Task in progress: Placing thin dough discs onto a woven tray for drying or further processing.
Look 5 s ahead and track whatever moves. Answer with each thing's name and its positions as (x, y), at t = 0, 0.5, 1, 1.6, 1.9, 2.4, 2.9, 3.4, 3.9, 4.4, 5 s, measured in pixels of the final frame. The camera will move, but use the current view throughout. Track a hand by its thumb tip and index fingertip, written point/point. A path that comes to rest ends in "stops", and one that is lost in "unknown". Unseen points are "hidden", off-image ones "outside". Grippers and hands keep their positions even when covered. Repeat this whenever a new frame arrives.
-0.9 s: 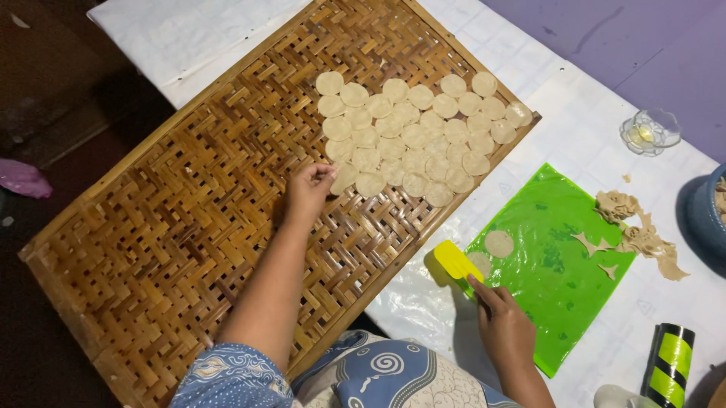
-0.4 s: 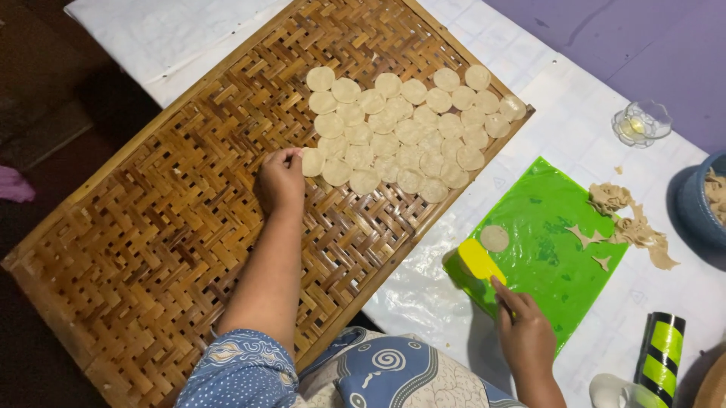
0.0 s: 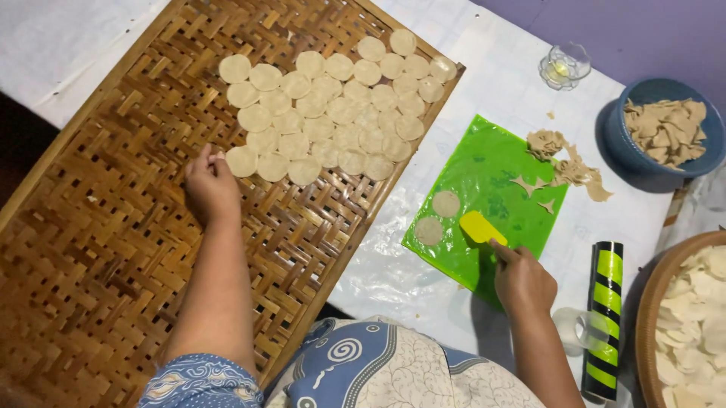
yellow spatula: (483, 230) (465, 217) (429, 230) (429, 229) (432, 230) (460, 229) (462, 254) (458, 244) (443, 238) (435, 240) (435, 240)
thin dough disc: (446, 204) (443, 202) (401, 217) (254, 163) (258, 142) (240, 137) stops
thin dough disc: (429, 230) (429, 230) (429, 230) (429, 230) (429, 230) (429, 230) (429, 230) (435, 229) (417, 228) (406, 231) (291, 163)
left hand: (219, 161)/(207, 148) (255, 172)/(250, 151) (381, 201)/(394, 210) (246, 159)/(246, 154) (243, 139)/(244, 132) (224, 135)/(230, 130) (249, 141)/(230, 117) (351, 186)/(345, 165) (389, 201)/(411, 220) (397, 217)/(403, 224) (287, 160)/(290, 152)
right hand: (502, 263)/(491, 250) (488, 249)/(476, 239) (462, 265)/(447, 245) (458, 263)/(448, 244) (463, 266)/(450, 247) (487, 266)/(479, 248) (494, 285)/(481, 271) (483, 278)/(474, 266) (476, 273)/(461, 255) (473, 274)/(453, 253) (464, 275)/(453, 257)

